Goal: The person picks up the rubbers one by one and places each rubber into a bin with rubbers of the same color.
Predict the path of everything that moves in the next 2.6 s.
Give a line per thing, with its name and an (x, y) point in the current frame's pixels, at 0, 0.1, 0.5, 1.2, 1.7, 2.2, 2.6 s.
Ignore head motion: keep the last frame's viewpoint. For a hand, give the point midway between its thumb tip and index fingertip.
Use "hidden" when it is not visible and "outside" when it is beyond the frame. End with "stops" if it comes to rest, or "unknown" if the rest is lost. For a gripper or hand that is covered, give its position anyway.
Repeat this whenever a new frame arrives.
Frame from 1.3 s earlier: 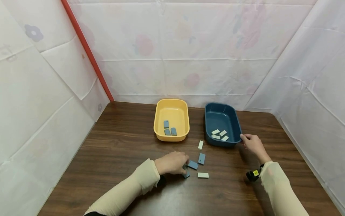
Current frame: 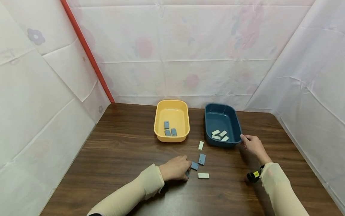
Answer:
blue rubber: (188, 173) (188, 173) (187, 173) (188, 162) (187, 149) (182, 135) (177, 130)
left hand: (183, 177) (184, 178) (184, 176) (185, 165) (186, 151) (180, 137) (176, 132)

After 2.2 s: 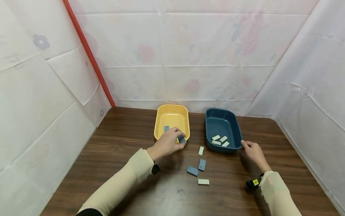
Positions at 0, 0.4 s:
blue rubber: (182, 140) (177, 134)
left hand: (180, 141) (176, 136)

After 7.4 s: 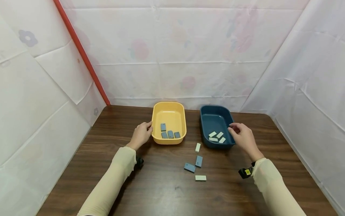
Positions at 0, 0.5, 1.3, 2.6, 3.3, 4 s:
white rubber: (198, 147) (198, 147) (198, 147) (198, 144) (211, 127) (217, 127)
right hand: (225, 127) (207, 131) (189, 147) (189, 147) (202, 130) (211, 127)

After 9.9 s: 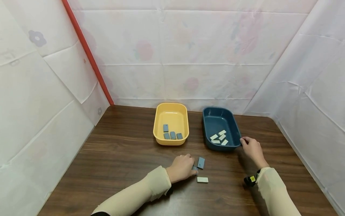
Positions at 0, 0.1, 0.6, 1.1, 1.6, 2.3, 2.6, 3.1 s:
blue rubber: (194, 169) (194, 169) (195, 170) (194, 171) (193, 172) (190, 156) (185, 144) (180, 131)
left hand: (190, 171) (190, 173) (189, 172) (190, 173) (188, 174) (188, 156) (183, 144) (178, 132)

